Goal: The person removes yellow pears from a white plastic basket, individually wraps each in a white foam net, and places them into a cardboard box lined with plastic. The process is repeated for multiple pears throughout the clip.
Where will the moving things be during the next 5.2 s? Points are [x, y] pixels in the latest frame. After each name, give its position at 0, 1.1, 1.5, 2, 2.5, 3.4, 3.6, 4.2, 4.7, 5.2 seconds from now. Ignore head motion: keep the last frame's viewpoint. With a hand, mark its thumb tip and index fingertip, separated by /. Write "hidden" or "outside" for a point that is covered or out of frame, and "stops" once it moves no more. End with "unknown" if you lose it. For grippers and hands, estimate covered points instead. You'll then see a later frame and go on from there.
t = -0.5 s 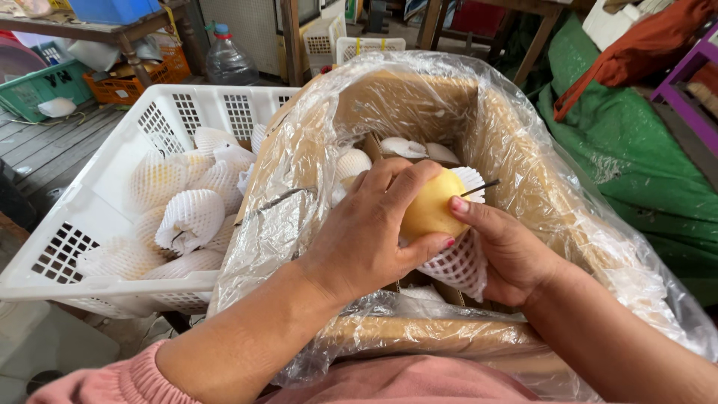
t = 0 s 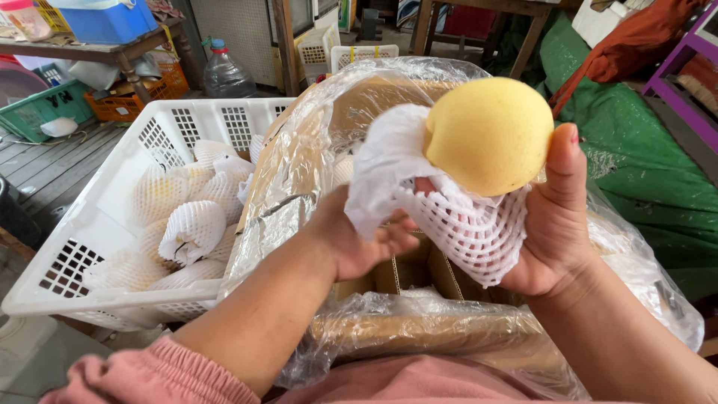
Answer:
yellow pear in white foam net and tissue: [482, 146] [447, 185] [466, 188] [385, 167] [41, 229] [1, 125] hidden hidden hidden hidden
left hand: [367, 173]/[410, 182] [380, 151]/[389, 145] [457, 183]/[456, 163] [367, 219]/[340, 170] [25, 244]/[18, 200] outside [12, 120]/outside [250, 163]/[267, 156] [435, 147]/[443, 147] [400, 157]/[398, 147]
right hand: [577, 126]/[452, 125] [496, 198]/[428, 174] [450, 221]/[449, 166] [374, 202]/[400, 122] [82, 289]/[76, 176] [5, 377]/outside [44, 369]/[17, 295] [208, 356]/[179, 316] [364, 286]/[361, 280] [400, 263]/[391, 244]

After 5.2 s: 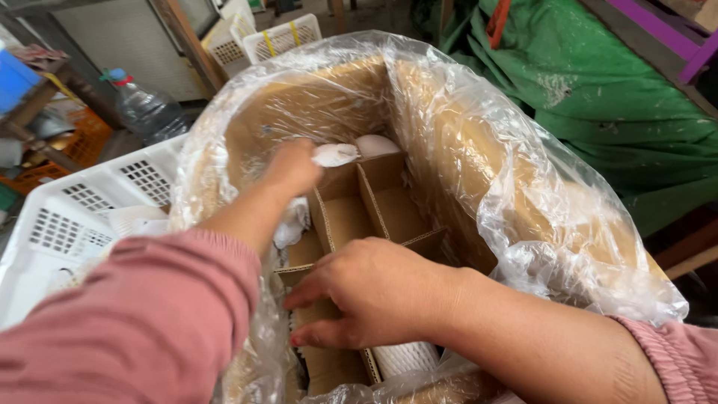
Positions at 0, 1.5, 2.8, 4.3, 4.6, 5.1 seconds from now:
yellow pear in white foam net and tissue: hidden [328, 158] [353, 187] [327, 207] [320, 203] [310, 199]
left hand: [316, 163]/[312, 151] [331, 152]/[311, 131] [314, 192]/[301, 172] [328, 225]/[309, 173] [283, 207]/[307, 190] [251, 198]/[279, 187]
right hand: [302, 347]/[295, 314] [349, 171]/[360, 130] [345, 168]/[331, 178] [345, 185]/[323, 193] [333, 194]/[318, 210] [349, 243]/[323, 206]

